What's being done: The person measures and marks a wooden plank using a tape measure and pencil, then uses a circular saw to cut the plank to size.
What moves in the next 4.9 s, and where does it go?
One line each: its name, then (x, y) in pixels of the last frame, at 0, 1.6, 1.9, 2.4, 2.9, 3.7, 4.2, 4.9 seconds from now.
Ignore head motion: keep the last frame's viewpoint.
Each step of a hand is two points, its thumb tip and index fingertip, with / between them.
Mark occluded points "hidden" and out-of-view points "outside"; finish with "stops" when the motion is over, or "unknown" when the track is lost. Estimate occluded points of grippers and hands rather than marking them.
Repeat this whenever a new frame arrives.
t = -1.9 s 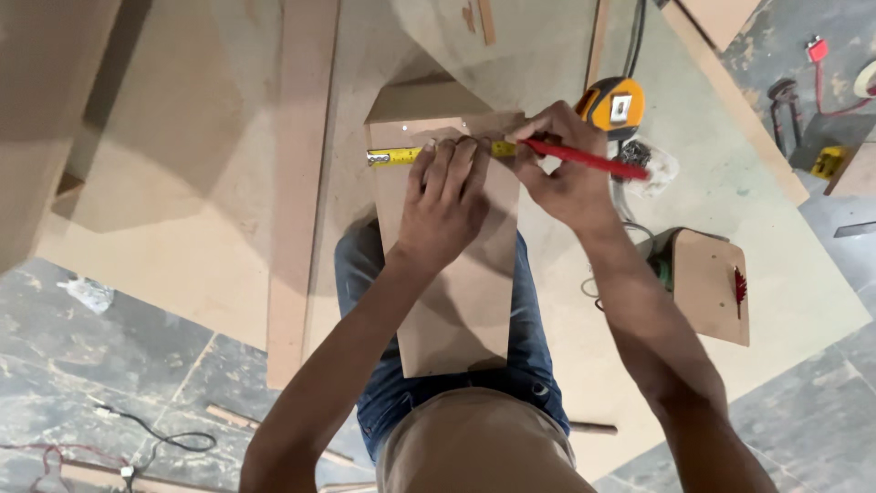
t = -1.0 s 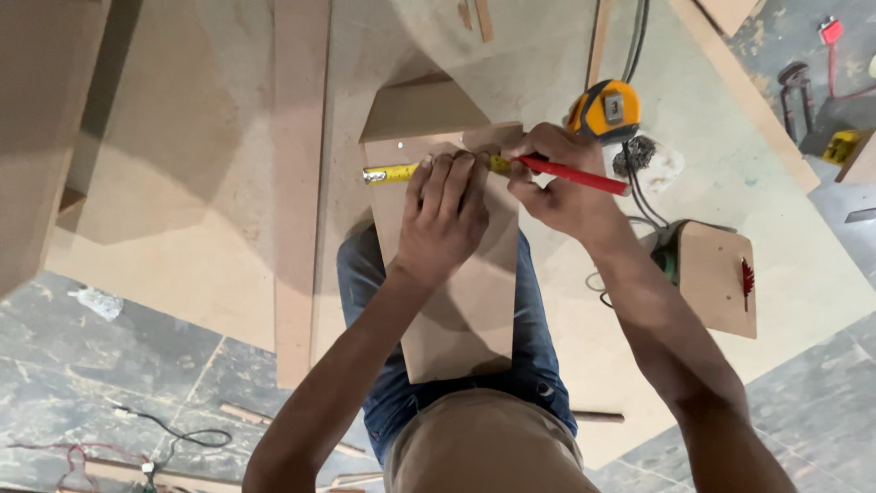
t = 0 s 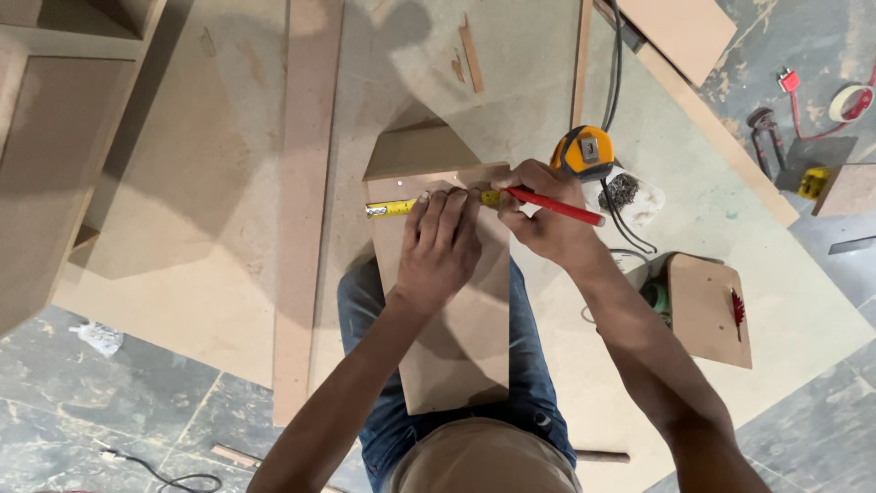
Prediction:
yellow and black tape measure: (584, 152) (577, 246) (542, 311) hidden hidden hidden hidden hidden
red pencil: (553, 205) (605, 262) (548, 309) (566, 380) stops
long narrow wooden plank: (305, 185) (305, 185) (282, 208) (272, 188) (278, 246) (428, 244) (428, 238) (428, 246)
left hand: (469, 230)/(470, 192) (363, 311)/(340, 296) (329, 363)/(272, 363) (309, 395)/(262, 386) (346, 467)/(305, 461) (461, 488)/(433, 465) (455, 375)/(449, 357) (445, 349)/(447, 326)
right hand: (508, 198)/(505, 186) (584, 254)/(588, 241) (537, 299)/(557, 294) (573, 358)/(592, 345) outside/(437, 492) (467, 453)/(466, 427) (484, 437)/(490, 420) (492, 446)/(495, 416)

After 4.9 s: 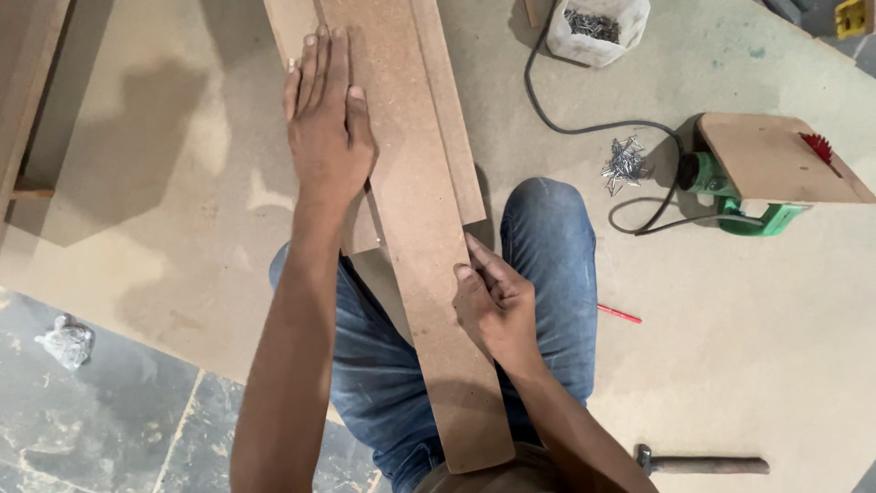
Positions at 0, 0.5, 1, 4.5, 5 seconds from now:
long narrow wooden plank: (411, 192) (412, 187) (412, 188) (428, 226) (425, 217)

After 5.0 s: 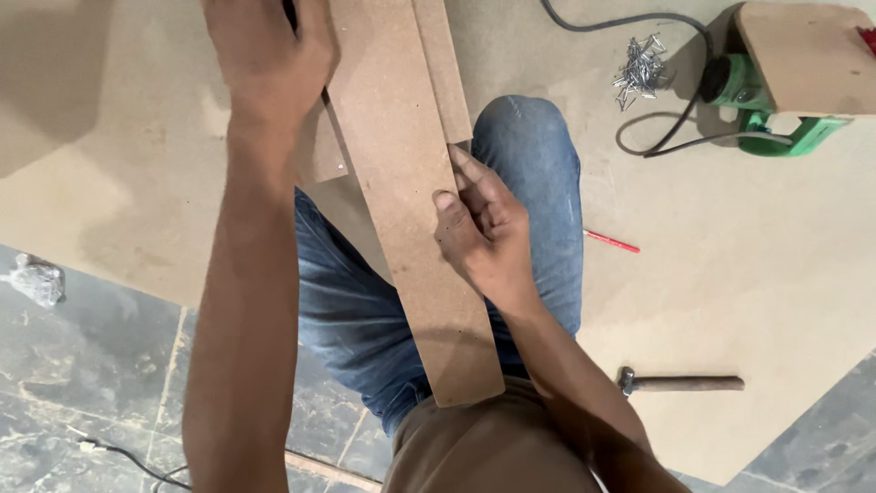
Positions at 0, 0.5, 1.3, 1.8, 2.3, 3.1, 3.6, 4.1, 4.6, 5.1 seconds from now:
yellow and black tape measure: hidden hidden hidden hidden hidden hidden (541, 125) (541, 125) (533, 120) (490, 211)
long narrow wooden plank: (391, 137) (392, 133) (389, 111) (392, 113) (392, 112) (281, 183) (127, 171) (229, 136) (209, 139) (209, 139)
left hand: outside outside outside outside outside (302, 30)/outside (206, 202)/(121, 192) (287, 240)/(252, 240) (230, 193)/(228, 181) (433, 213)/(449, 196)
right hand: (442, 197)/(451, 150) (442, 197)/(448, 153) (424, 203)/(453, 149) (423, 204)/(454, 148) (424, 202)/(450, 147) (323, 254)/(332, 200) (606, 165)/(600, 145) (592, 191)/(590, 186) (527, 134)/(552, 102) (522, 211)/(485, 160)

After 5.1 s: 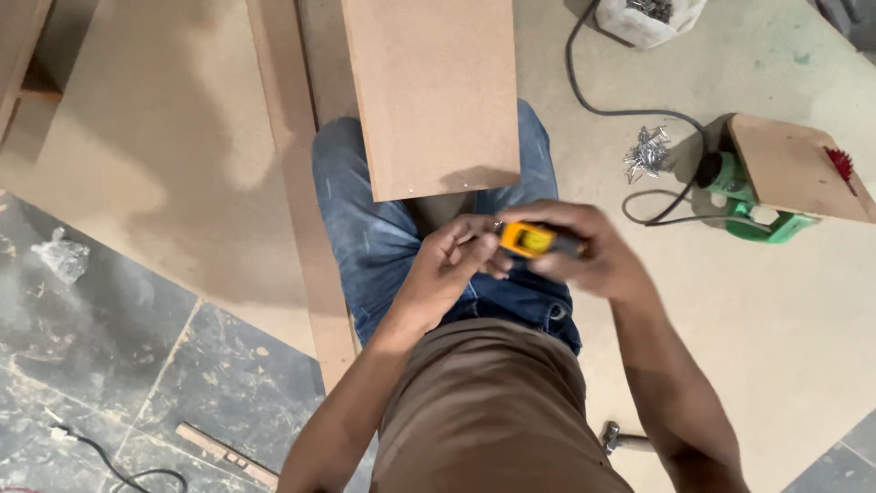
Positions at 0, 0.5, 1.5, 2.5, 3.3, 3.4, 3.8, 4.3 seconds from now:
yellow and black tape measure: (537, 241) (585, 169) (597, 157) (583, 117) outside outside outside (578, 201)
long narrow wooden plank: (298, 157) (298, 157) (298, 157) (298, 157) (298, 157) (298, 157) (298, 157) (289, 108)
left hand: (484, 239)/(496, 228) (359, 189)/(362, 214) (377, 179)/(370, 208) (367, 150)/(353, 182) outside outside outside (351, 296)/(291, 299)
right hand: (556, 247)/(527, 205) (586, 164)/(583, 136) (601, 140)/(599, 116) (591, 105)/(587, 81) outside outside outside (565, 194)/(606, 174)

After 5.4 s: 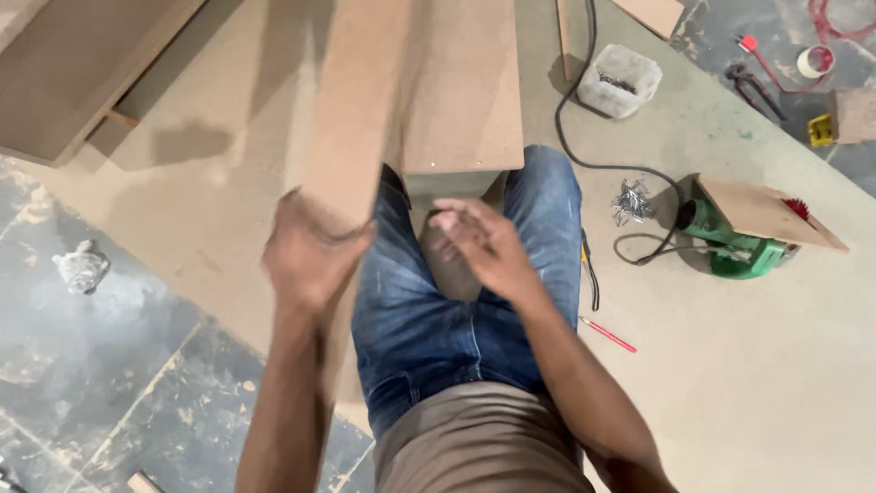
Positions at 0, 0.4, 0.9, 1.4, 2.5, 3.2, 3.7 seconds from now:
long narrow wooden plank: (345, 151) (438, 154) (446, 172) (445, 168) (444, 180) stops
left hand: (370, 225)/(305, 192) (455, 158)/(399, 119) (435, 34)/outside (434, 24)/outside unknown
right hand: (453, 218)/(444, 197) (472, 204)/(477, 171) (490, 196)/(498, 172) (490, 187)/(498, 157) (490, 188)/(500, 158) (499, 185)/(506, 158) (499, 185)/(504, 160)

